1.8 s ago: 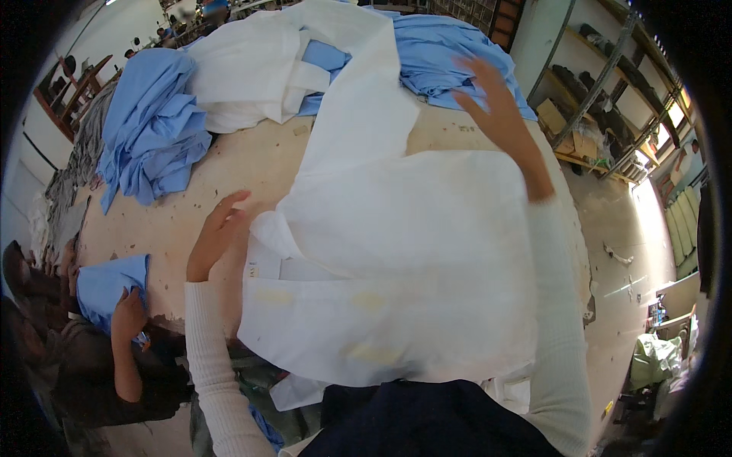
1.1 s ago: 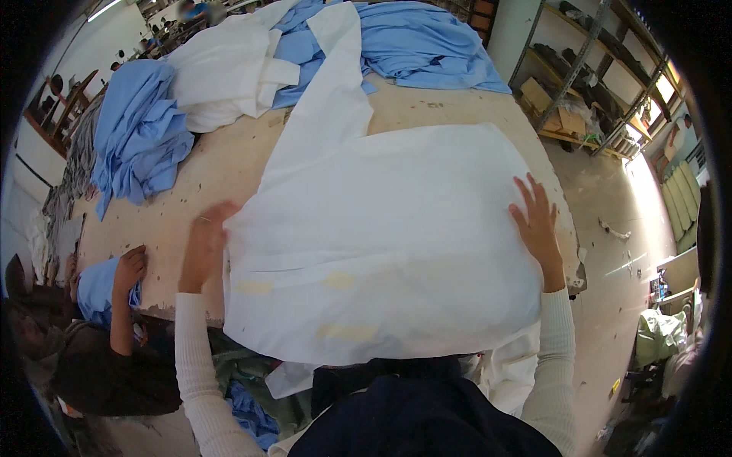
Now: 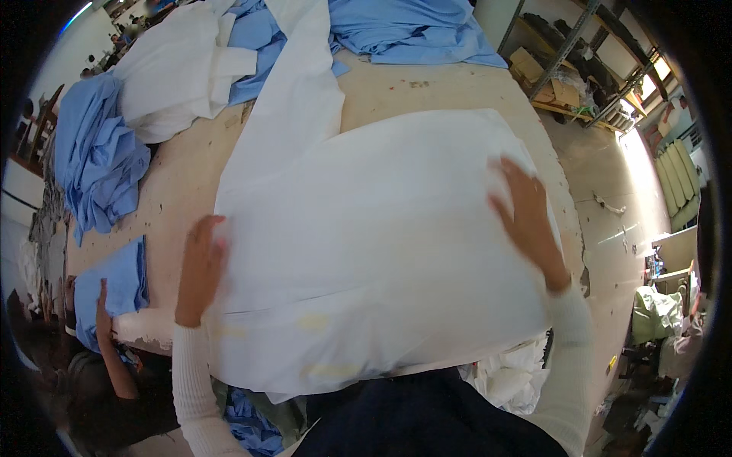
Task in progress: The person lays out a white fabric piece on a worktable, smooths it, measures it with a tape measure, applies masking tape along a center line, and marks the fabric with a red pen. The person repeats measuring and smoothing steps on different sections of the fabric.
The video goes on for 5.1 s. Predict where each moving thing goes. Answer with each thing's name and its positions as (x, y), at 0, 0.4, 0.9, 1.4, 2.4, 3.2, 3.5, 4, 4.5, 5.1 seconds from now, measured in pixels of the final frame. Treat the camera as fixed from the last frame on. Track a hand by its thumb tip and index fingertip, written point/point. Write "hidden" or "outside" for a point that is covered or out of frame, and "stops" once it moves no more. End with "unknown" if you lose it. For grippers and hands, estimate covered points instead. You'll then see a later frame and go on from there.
white long-sleeved shirt with masking tape strips: (377, 251) (369, 232) (372, 230) (362, 237) (363, 247) (378, 229) (369, 180) (365, 204) stops
red, green and white tape measure: hidden hidden hidden hidden hidden (349, 383) (349, 383) (349, 383) (372, 384) outside
left hand: (221, 239)/(219, 219) (224, 181)/(223, 164) (173, 250)/(171, 245) (217, 335)/(207, 330) (222, 370)/(223, 365) (240, 243)/(234, 214) (240, 185)/(230, 164) (333, 262)/(335, 232) (316, 361)/(313, 336) (471, 418)/(471, 408)
right hand: (494, 199)/(495, 167) (495, 170)/(498, 141) unknown

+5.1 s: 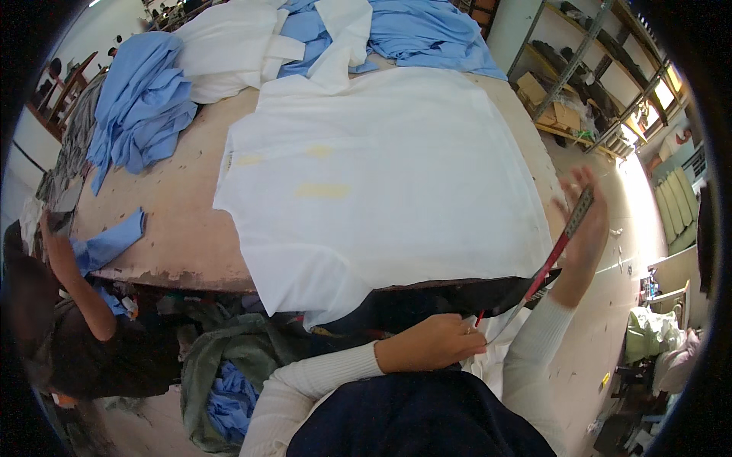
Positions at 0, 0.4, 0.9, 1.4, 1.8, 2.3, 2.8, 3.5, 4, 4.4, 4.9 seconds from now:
red, green and white tape measure: (538, 280) (450, 239) (458, 260) (367, 222) (371, 224) (405, 194) (437, 203) (434, 206) (486, 179) (498, 372) (333, 353)
left hand: (478, 357)/(477, 348) (372, 291)/(367, 282) (206, 221)/(208, 218) (236, 238)/(221, 219) (233, 225)/(225, 228) (231, 226)/(221, 233) (217, 225)/(206, 234) (211, 227)/(202, 235) (438, 309)/(428, 254) (296, 378)/(293, 366) (263, 327)/(261, 317)
right hand: (600, 185)/(582, 167) (430, 127)/(423, 127) (355, 136)/(355, 128) (270, 202)/(282, 212) (275, 205)/(285, 215) (526, 192)/(521, 157) (555, 197)/(556, 193) (546, 199)/(547, 199) (514, 213)/(503, 200) (576, 336)/(580, 322) (480, 320)/(479, 308)

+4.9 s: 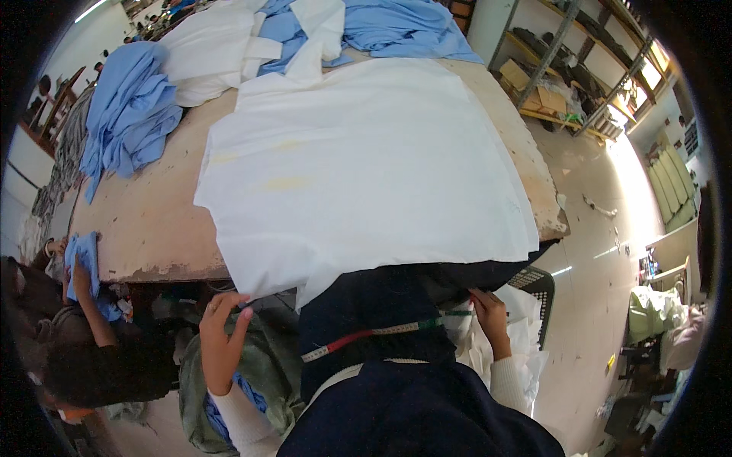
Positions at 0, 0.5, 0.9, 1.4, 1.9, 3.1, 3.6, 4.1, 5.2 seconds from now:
white long-sleeved shirt with masking tape strips: (355, 166) (355, 166) (353, 173) (409, 221) (387, 205) stops
red pen: (471, 298) (424, 97) (450, 147) (598, 184) (424, 142) (402, 164) stops
left hand: (247, 310)/(245, 301) (323, 223)/(290, 192) (245, 190)/(240, 170) (363, 211)/(363, 175) (373, 218)/(375, 166) (371, 211)/(367, 157) unknown
right hand: (474, 302)/(472, 289) (433, 99)/(415, 86) (466, 150)/(464, 151) (572, 180)/(550, 165) (404, 137)/(393, 147) (372, 193)/(379, 188) stops

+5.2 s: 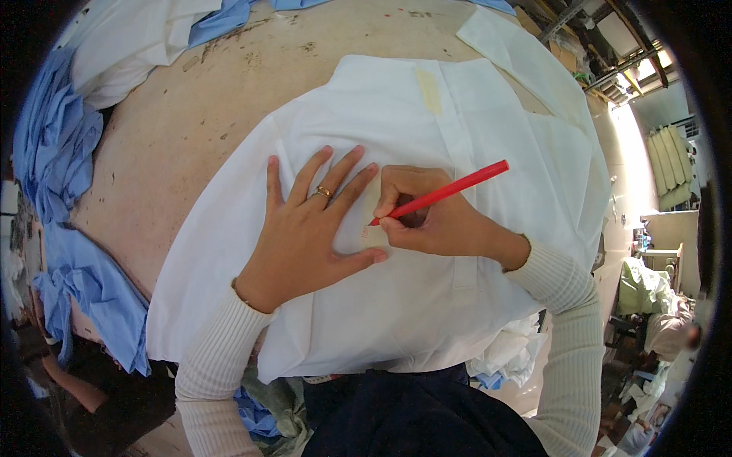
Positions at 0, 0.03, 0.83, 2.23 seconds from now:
red pen: (440, 193) (440, 192) (442, 180) (438, 168)
right hand: (385, 228)/(399, 215) (385, 227)/(398, 214) (386, 212)/(394, 200) (386, 204)/(401, 191)

